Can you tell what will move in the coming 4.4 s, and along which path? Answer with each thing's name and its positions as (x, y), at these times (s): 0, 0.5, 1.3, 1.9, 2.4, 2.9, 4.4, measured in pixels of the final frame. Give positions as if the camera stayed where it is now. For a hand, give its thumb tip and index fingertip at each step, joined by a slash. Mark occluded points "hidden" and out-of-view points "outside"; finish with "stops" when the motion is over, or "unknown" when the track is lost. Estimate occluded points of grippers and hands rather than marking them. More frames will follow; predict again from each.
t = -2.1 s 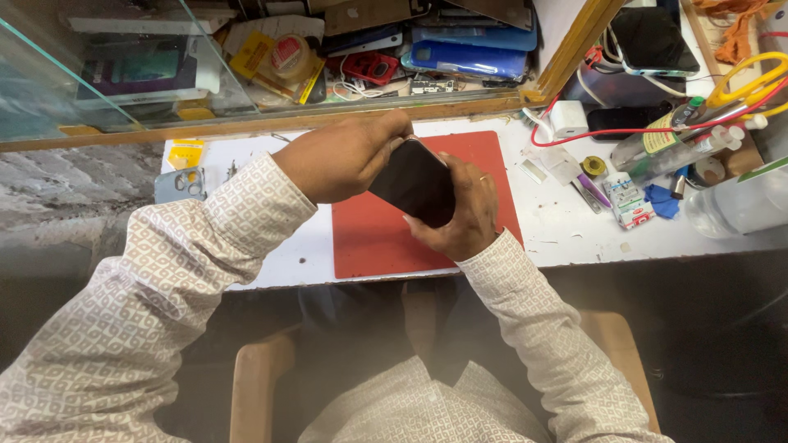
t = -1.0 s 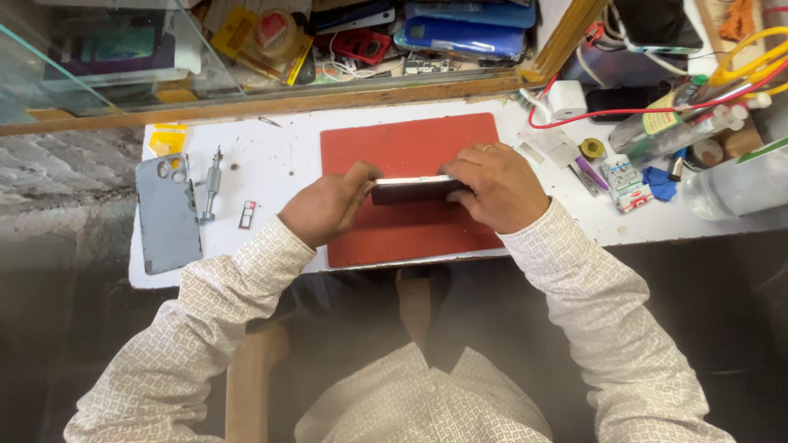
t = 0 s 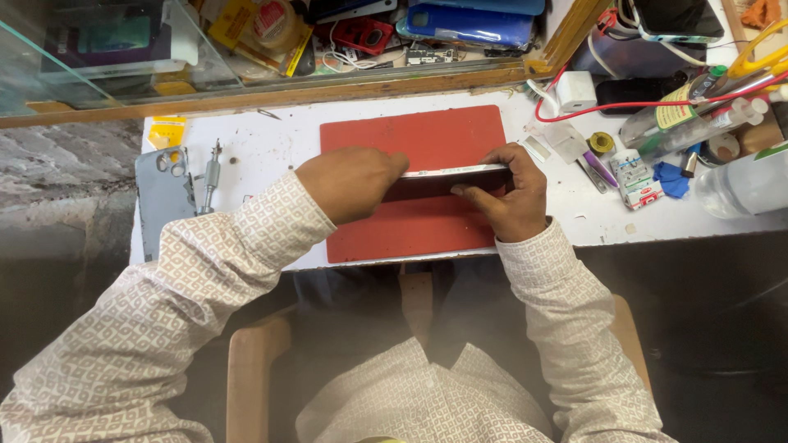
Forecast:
black smartphone without back cover: (443, 181) (443, 180) (471, 177) (495, 176) (500, 176) (503, 175) (417, 157)
left hand: (374, 179)/(386, 175) (389, 180)/(407, 173) (444, 186)/(447, 170) (468, 187)/(468, 168) (483, 180)/(486, 165) (493, 174)/(496, 157) (418, 156)/(424, 118)
right hand: (458, 189)/(485, 164) (458, 189)/(485, 165) (458, 187)/(484, 164) (458, 184)/(502, 131) (457, 180)/(524, 113) (457, 180)/(531, 116) (427, 167)/(451, 120)

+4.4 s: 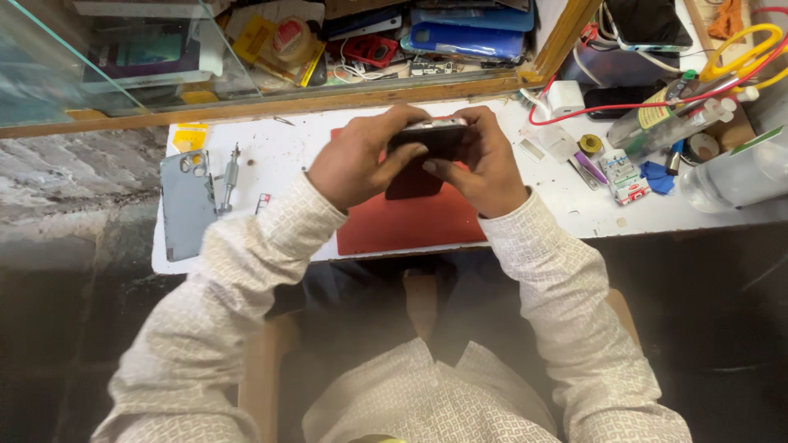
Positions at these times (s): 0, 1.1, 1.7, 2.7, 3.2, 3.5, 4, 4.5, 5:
black smartphone without back cover: (422, 153) (407, 140) (416, 141) (417, 145) (464, 154) (457, 159) (432, 164) (426, 178) (433, 167)
left hand: (424, 150)/(428, 115) (365, 119)/(381, 99) (380, 125)/(389, 107) (381, 118)/(388, 113) (447, 131)/(430, 102) (434, 127)/(432, 114) (413, 125)/(412, 109) (427, 136)/(431, 121) (400, 220)/(405, 179)
right hand: (430, 164)/(452, 121) (427, 148)/(423, 136) (431, 153)/(429, 131) (430, 159)/(432, 133) (481, 141)/(424, 144) (478, 166)/(426, 189) (477, 143)/(430, 147) (473, 152)/(463, 141) (482, 149)/(473, 144)

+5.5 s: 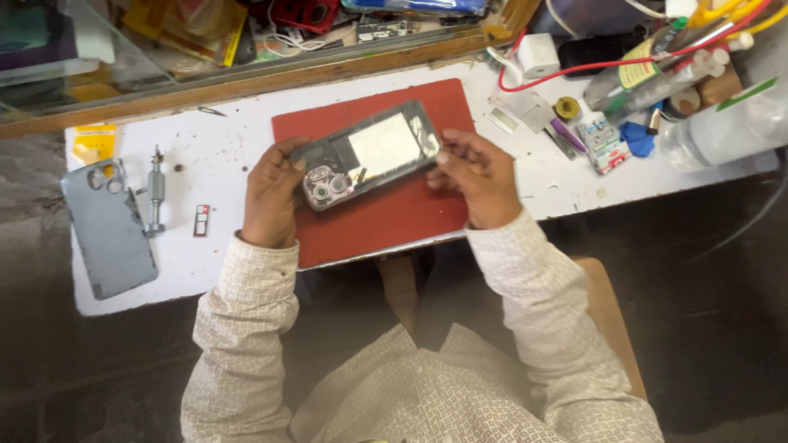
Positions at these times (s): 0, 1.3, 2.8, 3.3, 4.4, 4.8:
black smartphone without back cover: (367, 155) (384, 167) stops
grey precision screwdriver: (155, 190) (155, 190) (397, 187) (498, 176) (481, 172) (469, 173)
left hand: (302, 166)/(308, 143) (294, 179)/(257, 148) (342, 166)/(351, 160) (364, 198)/(337, 143) (355, 223)/(328, 143) (355, 222)/(330, 144)
right hand: (444, 159)/(442, 138) (560, 160)/(568, 144) (408, 201)/(403, 178) (516, 181)/(520, 163) (494, 178)/(501, 159) (485, 174)/(479, 160)

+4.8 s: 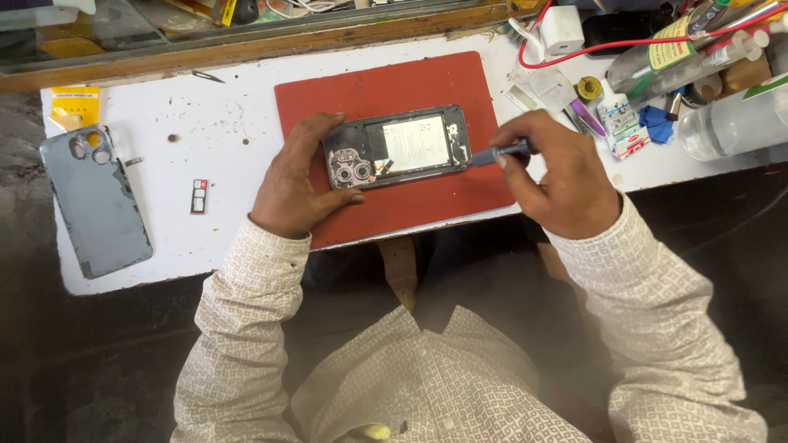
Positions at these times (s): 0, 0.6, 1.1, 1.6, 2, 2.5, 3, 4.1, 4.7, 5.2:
grey precision screwdriver: (495, 155) (469, 144) (474, 147) (473, 148) (468, 147) (476, 143) (488, 158) (339, 146) (316, 145) (185, 148)
left hand: (364, 203)/(340, 118) (362, 202)/(340, 119) (362, 202)/(340, 118) (361, 201)/(339, 117) (362, 201)/(338, 117) (363, 200)/(336, 115) (363, 202)/(337, 115) (279, 128)/(291, 117) (288, 133)/(284, 104) (153, 114)/(154, 109)
right hand: (507, 157)/(502, 141) (462, 153)/(459, 139) (458, 168)/(472, 125) (468, 161)/(462, 124) (466, 160)/(457, 138) (460, 151)/(456, 126) (499, 167)/(481, 159) (348, 154)/(351, 137) (333, 158)/(335, 135) outside

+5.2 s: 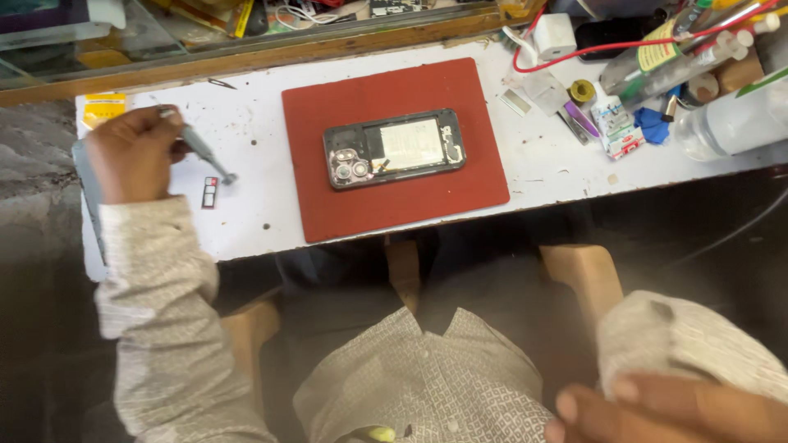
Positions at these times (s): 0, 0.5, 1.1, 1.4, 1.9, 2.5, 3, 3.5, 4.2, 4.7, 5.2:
grey precision screwdriver: (199, 148) (174, 140) (155, 139) (143, 138) stops
left hand: (172, 117)/(173, 113) (156, 102)/(149, 103) (233, 125)/(201, 106) (344, 187)/(313, 133) (362, 193)/(340, 119) (368, 146)/(335, 103) (370, 143)/(327, 107) (371, 138)/(330, 105) (372, 135)/(333, 98) (333, 145)/(333, 113) (332, 158)/(334, 109)
right hand: (599, 441)/outside outside (484, 171)/(489, 109) (437, 180)/(437, 99) (435, 187)/(438, 98) (437, 181)/(453, 96) (437, 181)/(440, 95) (435, 181)/(436, 103) (434, 178)/(434, 102) (438, 174)/(442, 100) (437, 173)/(444, 97)

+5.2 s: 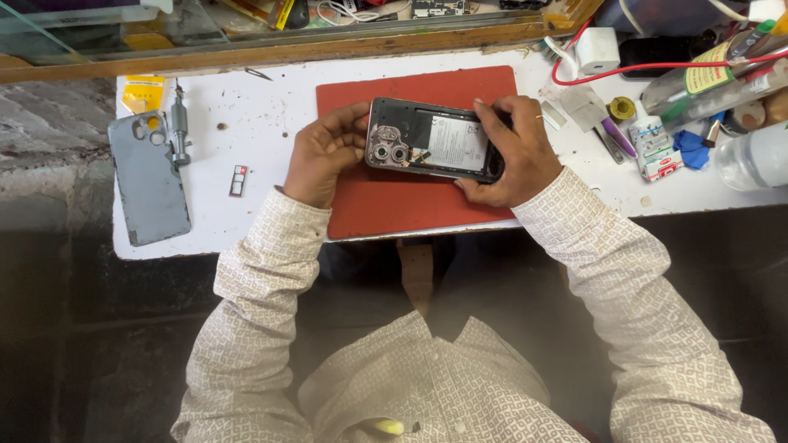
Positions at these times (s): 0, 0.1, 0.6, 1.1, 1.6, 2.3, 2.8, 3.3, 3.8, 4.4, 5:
black smartphone without back cover: (433, 140) (435, 139) (435, 139) (435, 138) (434, 133) (436, 135) (461, 125) stops
left hand: (360, 156)/(367, 108) (367, 156)/(369, 105) (389, 168)/(371, 118) (392, 159)/(362, 139) (391, 151)/(362, 137) (377, 154)/(367, 131) (395, 150)/(386, 148) (422, 138)/(428, 125) (413, 140)/(420, 129) (414, 136)/(421, 124) (420, 139)/(424, 129)
right hand: (464, 180)/(480, 105) (464, 179)/(482, 104) (464, 178)/(480, 106) (463, 177)/(481, 104) (462, 181)/(475, 107) (463, 171)/(476, 115) (522, 95)/(515, 96) (522, 90)/(511, 93) (490, 114)/(507, 94) (491, 117)/(507, 94) (490, 121)/(505, 95)

